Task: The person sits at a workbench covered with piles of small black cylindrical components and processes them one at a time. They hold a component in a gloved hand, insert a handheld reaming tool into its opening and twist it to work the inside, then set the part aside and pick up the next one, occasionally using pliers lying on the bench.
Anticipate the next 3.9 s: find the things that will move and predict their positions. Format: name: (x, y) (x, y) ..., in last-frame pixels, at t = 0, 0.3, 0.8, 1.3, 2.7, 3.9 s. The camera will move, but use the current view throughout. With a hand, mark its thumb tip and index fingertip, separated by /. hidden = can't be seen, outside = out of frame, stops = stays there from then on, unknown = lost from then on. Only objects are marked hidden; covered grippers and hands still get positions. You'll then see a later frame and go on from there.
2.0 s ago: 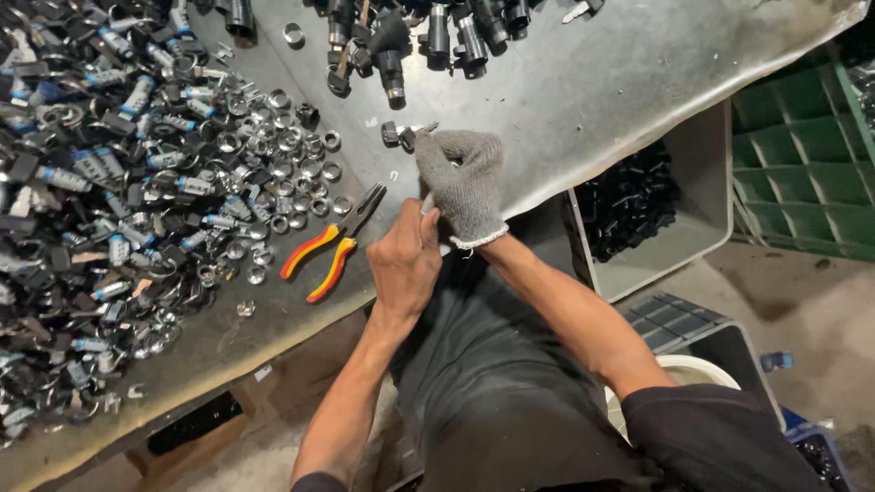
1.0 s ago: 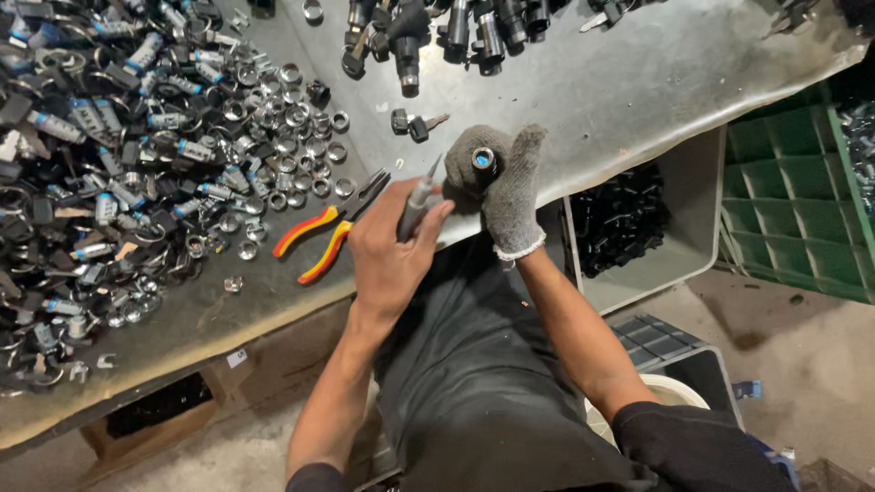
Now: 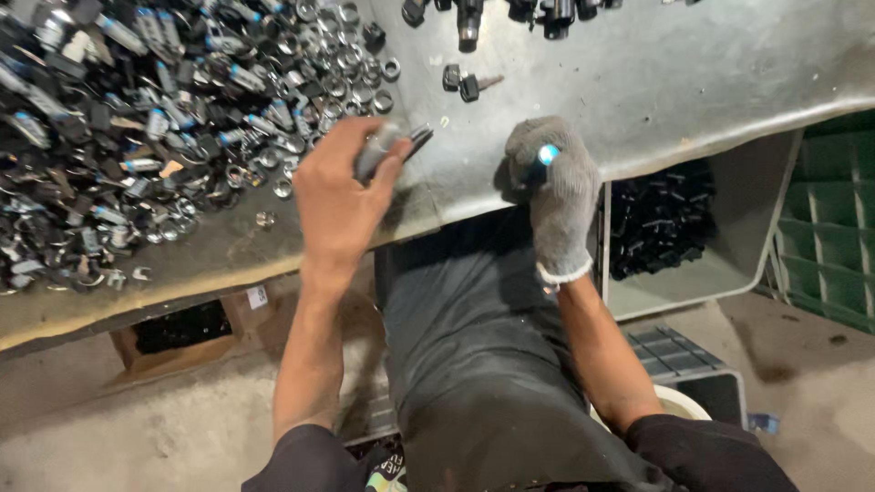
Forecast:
gray pen-shaped pointed tool: (376, 150) (370, 190) (360, 253) (436, 280) (491, 291) (449, 311)
black cylindrical lock housing: (544, 159) (543, 189) (514, 226) (526, 243) (508, 270) (541, 304)
bunch of black-headed keys: (466, 83) (457, 89) (419, 232) (480, 252) hidden hidden
left hand: (402, 147)/(382, 130) (449, 118)/(452, 88) (402, 244)/(392, 232) (462, 264)/(468, 245) (497, 286)/(499, 250) (445, 342)/(442, 299)
right hand: (550, 153)/(523, 158) (533, 210)/(518, 185) (508, 230)/(496, 222) (535, 223)/(504, 229) (515, 266)/(505, 250) (522, 301)/(525, 287)

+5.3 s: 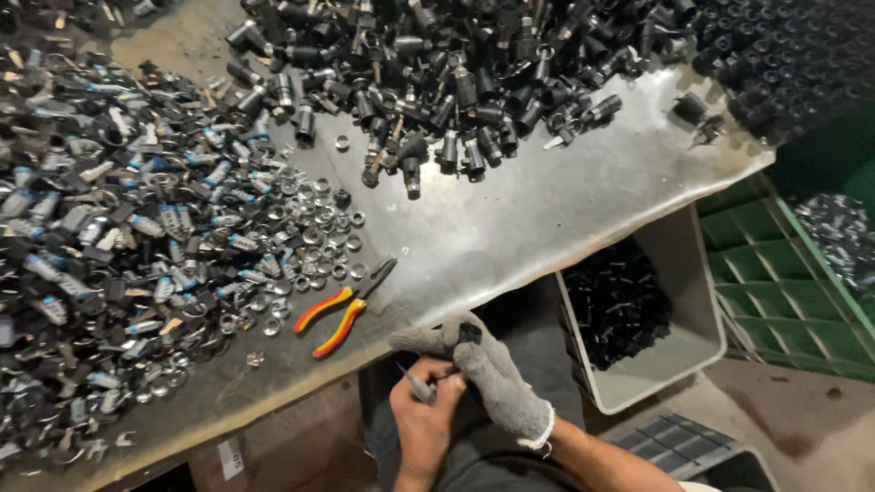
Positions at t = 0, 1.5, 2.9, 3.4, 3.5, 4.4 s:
gray pen-shaped pointed tool: (420, 388) (356, 434) (387, 441) (429, 449) (431, 454) (440, 470)
black cylindrical lock housing: (469, 335) (470, 369) (502, 434) (529, 448) (533, 452) (546, 466)
left hand: (458, 376)/(453, 377) (365, 431)/(367, 411) (411, 436)/(383, 412) (453, 443)/(444, 429) (454, 447)/(444, 433) (458, 462)/(451, 446)
right hand: (459, 349)/(450, 348) (456, 394)/(440, 337) (490, 468)/(461, 414) (520, 475)/(488, 426) (521, 480)/(494, 432) outside/(508, 453)

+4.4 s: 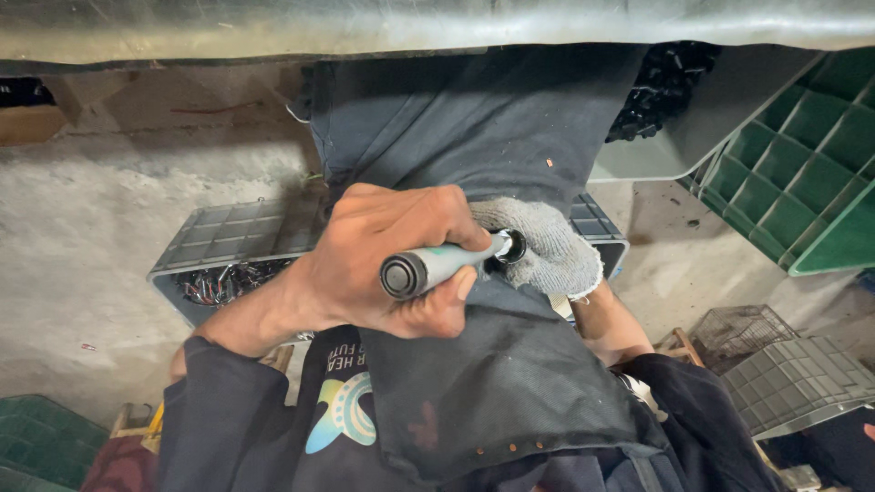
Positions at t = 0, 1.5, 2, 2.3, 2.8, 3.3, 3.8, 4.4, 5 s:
gray pen-shaped pointed tool: (440, 262) (419, 269) (399, 290) (378, 292) (343, 295) (303, 299) (308, 218) (331, 141) (370, 122)
black cylindrical lock housing: (509, 246) hidden hidden hidden hidden (455, 213) (467, 146) (405, 91) (403, 98)
left hand: (466, 262)/(464, 241) (412, 278)/(436, 300) (376, 292)/(410, 311) (486, 248)/(455, 287) (506, 307)/(465, 331) (370, 337)/(325, 316) (371, 182)/(355, 177) (425, 112)/(392, 52) (430, 112)/(408, 68)
right hand: (488, 274)/(472, 215) (462, 287)/(456, 246) (462, 284)/(454, 249) (470, 282)/(459, 251) (470, 287)/(459, 261) (450, 248)/(428, 196) (465, 196)/(450, 65) (464, 124)/(485, 33) (472, 63)/(426, 4)

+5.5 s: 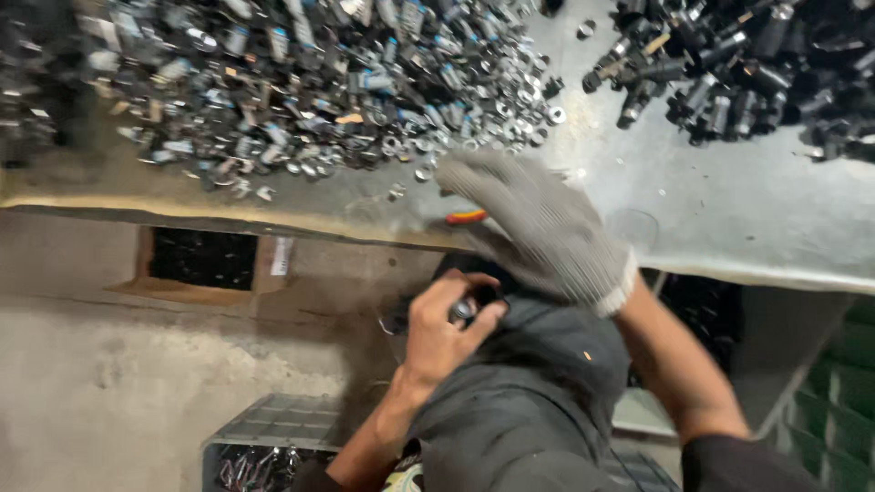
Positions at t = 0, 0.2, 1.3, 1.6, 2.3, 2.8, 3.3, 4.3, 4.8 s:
gray pen-shaped pointed tool: (461, 312) (480, 321) (509, 346) (504, 339) (468, 289) (488, 318) (518, 334) (469, 324) (468, 334)
black cylindrical lock housing: (485, 297) (511, 311) hidden hidden hidden hidden hidden hidden hidden
black cylindrical lock housing: hidden hidden hidden (654, 178) (614, 292) (571, 313) (555, 331) (540, 364) (552, 362)
left hand: (503, 301)/(491, 278) (524, 325)/(519, 292) (540, 341)/(540, 328) (536, 335)/(535, 328) (400, 202)/(431, 241) (542, 313)/(532, 300) (560, 342)/(564, 305) (366, 294)/(431, 326) (370, 326)/(423, 352)
right hand: (463, 231)/(446, 169) (530, 340)/(541, 273) (690, 158)/(691, 125) (669, 221)/(687, 182) (630, 303)/(616, 265) (580, 334)/(581, 290) (559, 337)/(545, 310) (517, 377)/(524, 353) (512, 371)/(533, 352)

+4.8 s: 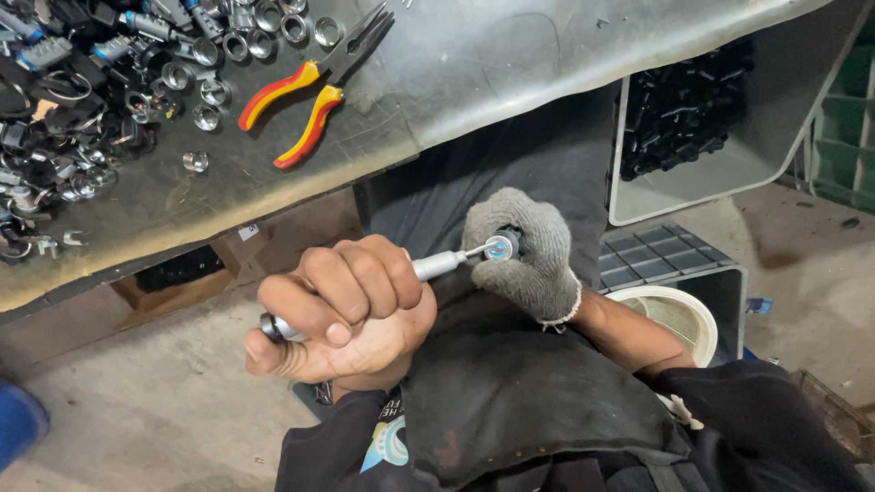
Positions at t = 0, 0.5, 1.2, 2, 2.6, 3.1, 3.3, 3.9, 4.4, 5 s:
gray pen-shaped pointed tool: (376, 284) (446, 298) (453, 309) (477, 284) (470, 300) (474, 290) (466, 296) (478, 286) (417, 271) (207, 54)
black cylindrical lock housing: (502, 245) (556, 223) (533, 228) (529, 227) (527, 236) (519, 226) (508, 226) (530, 226) (524, 209) (512, 180)
left hand: (247, 347)/(331, 332) (394, 327)/(438, 282) (466, 305)/(474, 260) (480, 288)/(477, 253) (482, 304)/(486, 263) (487, 291)/(481, 261) (485, 290)/(472, 268) (487, 280)/(480, 257) (459, 256)/(433, 239) (280, 16)/(221, 4)
right hand: (463, 275)/(479, 243) (500, 220)/(507, 224) (473, 246)/(514, 224) (482, 208)/(495, 215) (475, 241)/(510, 247) (469, 247)/(496, 235) (450, 243)/(491, 234) (458, 246)/(483, 254) (516, 205)/(507, 215) (558, 134)/(499, 194)

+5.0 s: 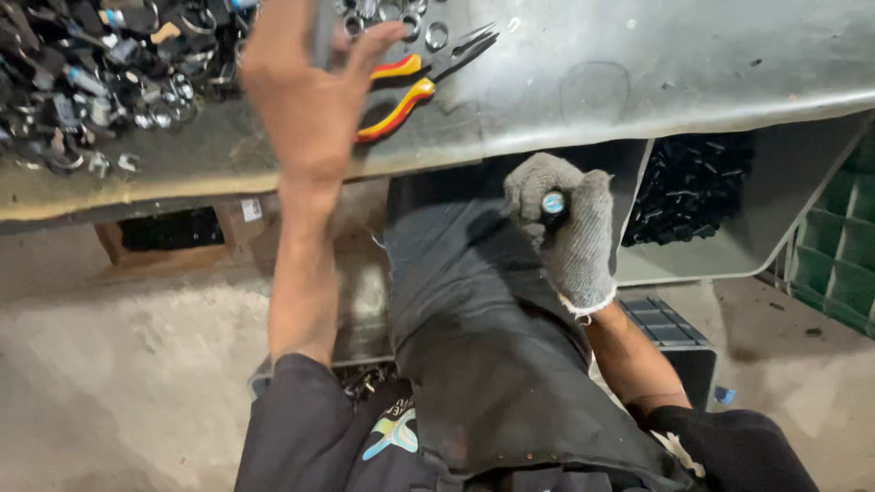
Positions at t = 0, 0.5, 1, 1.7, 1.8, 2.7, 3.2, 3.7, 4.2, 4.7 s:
gray pen-shaped pointed tool: (323, 30) (392, 125) (509, 87) (439, 158) (440, 154) outside (441, 209) (439, 219) (487, 262) (529, 275)
black cylindrical lock housing: (552, 206) (555, 206) (574, 214) (573, 192) (574, 189) (577, 204) (561, 215) (535, 231) (563, 252) (549, 257)
bunch of black-headed keys: hidden hidden hidden hidden hidden hidden (501, 209) (492, 214) (523, 250) (542, 253)
left hand: (398, 15)/outside (421, 118)/(404, 105) (497, 105)/(502, 71) (459, 159)/(446, 138) (463, 152)/(450, 131) outside (488, 224)/(498, 186) (498, 218)/(491, 199) (520, 262)/(524, 234) (548, 270)/(545, 242)
right hand: (608, 172)/(534, 219) (596, 174)/(532, 213) (629, 182)/(549, 218) (569, 206)/(552, 213) (568, 204)/(552, 209) (565, 212)/(552, 215) (517, 222)/(551, 175) (503, 237)/(515, 209) (562, 227)/(544, 232) (535, 241)/(543, 234)

